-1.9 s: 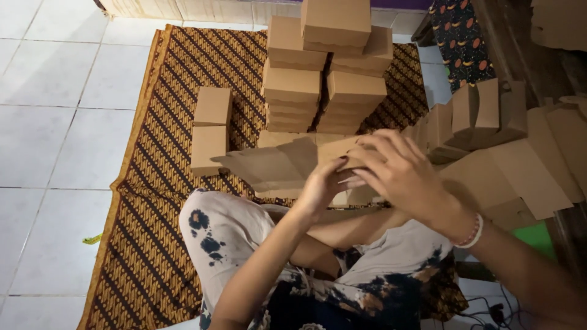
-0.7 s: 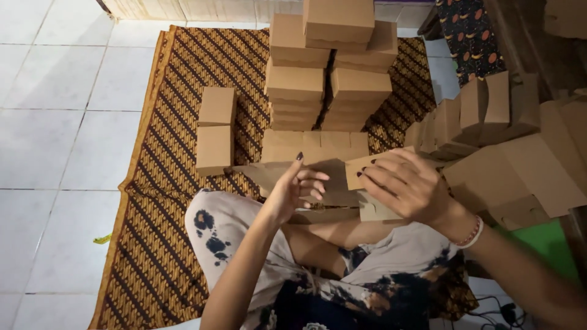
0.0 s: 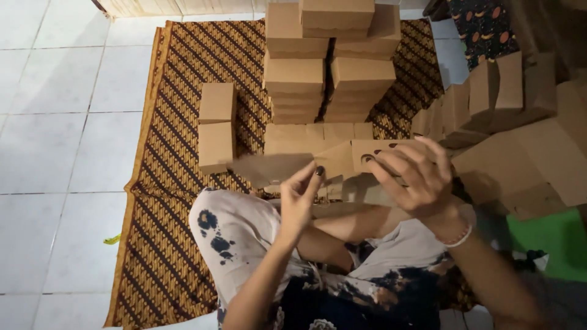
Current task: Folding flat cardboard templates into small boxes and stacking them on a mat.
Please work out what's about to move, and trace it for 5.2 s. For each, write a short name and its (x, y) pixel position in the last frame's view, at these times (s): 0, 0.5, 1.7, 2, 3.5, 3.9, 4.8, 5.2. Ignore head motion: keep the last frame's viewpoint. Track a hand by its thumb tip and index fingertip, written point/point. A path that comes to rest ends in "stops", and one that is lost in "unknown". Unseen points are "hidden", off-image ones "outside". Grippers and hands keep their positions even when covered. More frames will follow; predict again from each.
brown cardboard box template: (341, 170) (343, 172) (341, 177) (341, 177) (332, 170) (328, 167) (349, 182) (347, 181)
left hand: (325, 172)/(323, 160) (317, 191)/(329, 172) (346, 189)/(354, 177) (338, 186)/(347, 177) (341, 191)/(338, 166) (333, 175)/(321, 161) (349, 172)/(348, 170) (335, 148)/(338, 170)
right hand: (377, 158)/(372, 160) (364, 161)/(361, 165) (360, 161)/(361, 164) (359, 161)/(360, 164) (351, 172)/(348, 173) (349, 184)/(345, 174) (363, 152)/(358, 151) (365, 152)/(361, 152)

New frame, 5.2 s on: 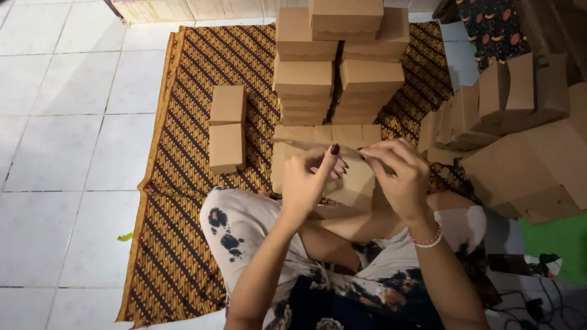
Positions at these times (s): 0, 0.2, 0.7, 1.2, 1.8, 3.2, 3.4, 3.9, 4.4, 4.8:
brown cardboard box template: (350, 179) (351, 179) (351, 179) (350, 171) (333, 164) (327, 161) (325, 161) (327, 153) (326, 159) (344, 169)
left hand: (338, 146)/(341, 168) (341, 147)/(339, 172) (334, 151)/(336, 160) (336, 151)/(339, 138) (341, 159)/(339, 145) (332, 161)/(325, 147) (335, 162)/(329, 147) (338, 163)/(333, 142) (349, 169)/(349, 147) (305, 160)/(321, 149)
right hand: (368, 151)/(364, 150) (367, 151)/(363, 153) (366, 150)/(364, 153) (376, 147)/(378, 148) (354, 149)/(359, 153) (344, 155)/(346, 156) (346, 153)/(346, 155) (345, 156)/(347, 153) (356, 154)/(358, 157) (383, 146)/(384, 152)

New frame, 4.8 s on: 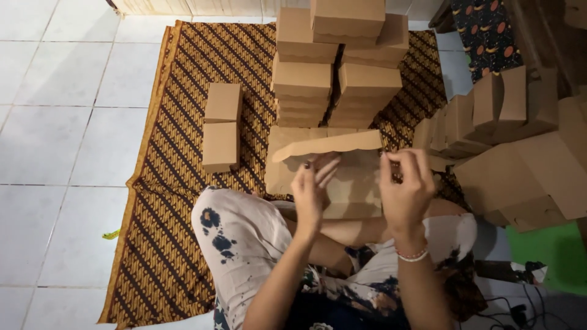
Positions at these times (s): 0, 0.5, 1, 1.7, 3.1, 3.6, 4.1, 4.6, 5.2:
brown cardboard box template: (347, 174) (353, 175) (346, 166) (322, 172) (326, 192) (322, 189) (324, 189) (322, 186) (320, 185)
left hand: (308, 164)/(323, 153) (289, 155)/(306, 154) (332, 177)/(332, 171) (361, 210)/(357, 205) (355, 182)/(362, 177) (349, 175)/(352, 171) (348, 173)/(351, 172) (343, 175)/(347, 176) (340, 175)/(343, 174)
right hand: (386, 153)/(388, 159) (400, 152)/(400, 160) (409, 162)/(410, 154) (354, 196)/(350, 193) (355, 166)/(361, 163) (352, 164)/(362, 163) (353, 161)/(361, 161) (352, 164)/(357, 164) (356, 169)/(359, 166)

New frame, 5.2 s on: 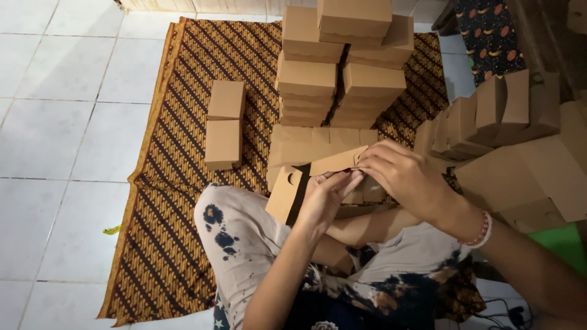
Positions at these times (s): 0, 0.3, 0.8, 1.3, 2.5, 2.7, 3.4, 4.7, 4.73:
brown cardboard box template: (326, 183) (321, 179) (327, 181) (341, 169) (330, 173) (330, 174) (332, 173) (337, 179) (337, 179)
left hand: (346, 173)/(349, 172) (331, 164)/(334, 171) (344, 170)/(351, 183) (308, 164)/(322, 163) (305, 173)/(298, 162) (303, 167)/(296, 160) (311, 162)/(302, 156) (352, 183)/(333, 164) (349, 183)/(332, 164)
right hand: (363, 167)/(366, 164) (362, 170)/(361, 166) (360, 155)/(343, 146) (388, 145)/(369, 136) (364, 159)/(349, 144) (366, 157)/(345, 147) (357, 162)/(339, 160) (353, 157)/(349, 158) (353, 157)/(349, 158)

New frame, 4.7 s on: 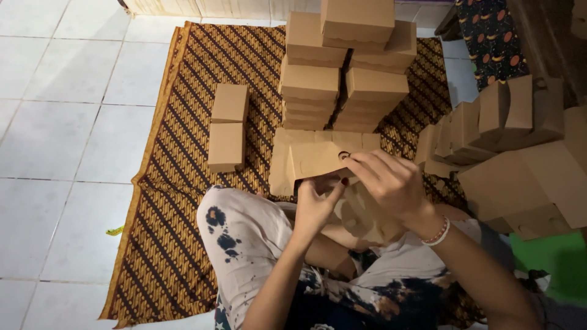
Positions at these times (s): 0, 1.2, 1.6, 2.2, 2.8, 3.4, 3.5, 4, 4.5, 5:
brown cardboard box template: (338, 182) (333, 182) (334, 182) (330, 179) (324, 170) (317, 165) (316, 165) (349, 185) (355, 191) (345, 165)
left hand: (350, 186)/(332, 168) (332, 175)/(329, 163) (334, 168)/(332, 169) (334, 174)/(320, 159) (327, 167)/(308, 155) (314, 161)/(300, 180) (313, 158)/(300, 176) (324, 166)/(312, 164) (263, 168)/(265, 147) (277, 174)/(296, 172)
right hand: (353, 160)/(349, 161) (352, 160)/(348, 159) (351, 161)/(348, 159) (348, 162)/(347, 161) (348, 173)/(344, 164) (347, 220)/(359, 168) (340, 221)/(356, 174) (390, 158)/(380, 145) (420, 138)/(412, 129) (421, 121)/(407, 116)

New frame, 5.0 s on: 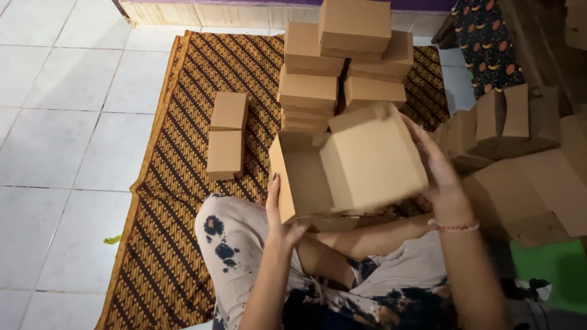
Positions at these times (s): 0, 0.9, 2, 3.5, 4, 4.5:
brown cardboard box template: (344, 170) (335, 163) (328, 172) (349, 186) (337, 181) (373, 136)
left hand: (275, 178)/(294, 176) (293, 183)/(304, 181) (306, 175)/(311, 175) (302, 184)/(298, 161) (315, 198)/(302, 167) (312, 198)/(309, 183)
right hand: (420, 127)/(406, 121) (371, 188)/(396, 149) (362, 202)/(353, 178) (379, 221)/(379, 213) (375, 219)/(388, 184) (407, 159)/(417, 140)

